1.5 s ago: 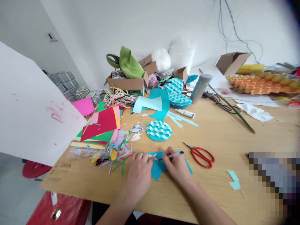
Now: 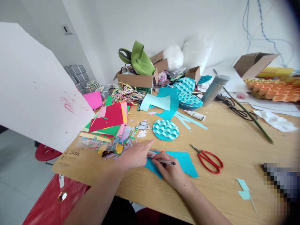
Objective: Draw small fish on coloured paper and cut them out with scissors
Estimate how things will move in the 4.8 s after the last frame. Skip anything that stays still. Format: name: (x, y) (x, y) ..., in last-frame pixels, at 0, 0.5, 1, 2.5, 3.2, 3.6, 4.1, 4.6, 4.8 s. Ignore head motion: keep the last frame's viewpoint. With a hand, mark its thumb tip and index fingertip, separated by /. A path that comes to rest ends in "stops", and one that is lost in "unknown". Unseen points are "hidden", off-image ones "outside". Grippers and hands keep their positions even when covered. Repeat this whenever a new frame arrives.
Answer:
grey pen with black tip: (162, 161) (165, 160) (169, 158) (174, 157) (176, 155) (184, 156) (173, 158) stops
left hand: (144, 154)/(153, 141) (147, 155)/(153, 145) (146, 158)/(155, 151) (155, 159)/(158, 157) (156, 162)/(159, 157) stops
right hand: (154, 160)/(152, 161) (157, 157)/(156, 162) (161, 156)/(160, 161) (166, 154)/(166, 160) (168, 154)/(168, 160) (176, 148)/(171, 145) (168, 152)/(161, 150) stops

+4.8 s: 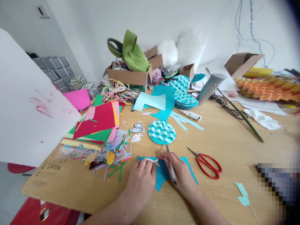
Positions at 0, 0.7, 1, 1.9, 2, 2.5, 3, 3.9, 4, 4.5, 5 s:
grey pen with black tip: (172, 166) (172, 166) (171, 165) (172, 166) (172, 166) (183, 168) (178, 159) (176, 165) (176, 165) (176, 165) (180, 159)
right hand: (165, 159)/(158, 158) (166, 159)/(159, 158) (166, 159)/(159, 158) (166, 159)/(159, 158) (166, 159)/(159, 158) (170, 158)/(164, 148) (162, 157)/(164, 162) (163, 157)/(160, 156) (164, 157)/(160, 157) (164, 157)/(160, 156) (165, 157)/(163, 162)

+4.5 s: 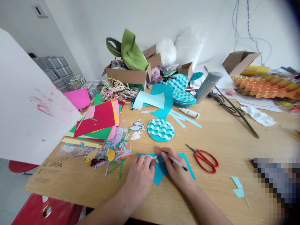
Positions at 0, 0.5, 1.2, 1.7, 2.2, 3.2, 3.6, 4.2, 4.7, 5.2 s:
grey pen with black tip: (174, 160) (178, 155) (174, 156) (174, 158) (174, 159) (172, 162) (173, 162) (174, 161) (180, 162) (175, 155)
left hand: (151, 167)/(154, 160) (151, 167)/(154, 160) (152, 167)/(155, 161) (151, 167)/(156, 163) (151, 168)/(157, 164) (147, 163)/(156, 161) (147, 164)/(157, 162) (148, 165)/(157, 162) (154, 171)/(157, 163) (161, 177)/(156, 162)
right hand: (163, 153)/(160, 153) (164, 153)/(162, 158) (161, 154)/(163, 160) (164, 157)/(165, 163) (164, 158)/(166, 164) (161, 160)/(162, 166) (163, 160)/(164, 167) (164, 159)/(164, 166) (167, 157)/(167, 160) (162, 154)/(163, 154)

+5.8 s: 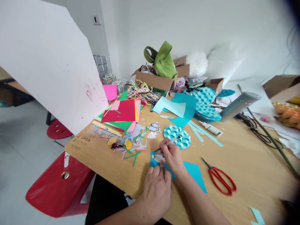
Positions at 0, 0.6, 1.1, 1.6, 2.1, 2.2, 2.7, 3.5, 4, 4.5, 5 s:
grey pen with black tip: (168, 144) (165, 146) (164, 146) (162, 148) (161, 149) stops
left hand: (166, 181)/(167, 175) (169, 180)/(167, 175) (170, 180)/(168, 169) (171, 183)/(168, 168) (171, 183)/(168, 167) (171, 184)/(167, 169) stops
right hand: (160, 141)/(161, 148) (159, 145)/(159, 152) (158, 146)/(159, 152) (156, 147)/(157, 154) (154, 149)/(155, 156) stops

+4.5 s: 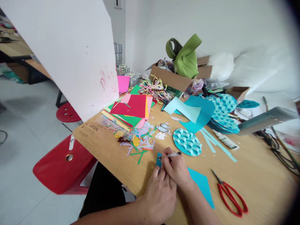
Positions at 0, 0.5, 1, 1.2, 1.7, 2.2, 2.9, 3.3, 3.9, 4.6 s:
grey pen with black tip: (171, 154) (171, 155) (170, 155) (171, 154) (171, 155) (173, 156) (195, 148) (188, 163) stops
left hand: (176, 190)/(173, 173) (175, 189)/(172, 174) (175, 188)/(173, 174) (175, 189)/(173, 175) (174, 191)/(172, 182) (173, 190)/(172, 182) (176, 190)/(173, 173) (174, 189)/(172, 175) stops
right hand: (162, 152)/(163, 160) (162, 152)/(163, 160) (164, 153)/(165, 162) (164, 153)/(166, 162) (165, 154)/(166, 162) (167, 154)/(169, 161) (185, 142)/(182, 147) (178, 156)/(178, 158) (178, 156)/(178, 161) (177, 156)/(178, 161)

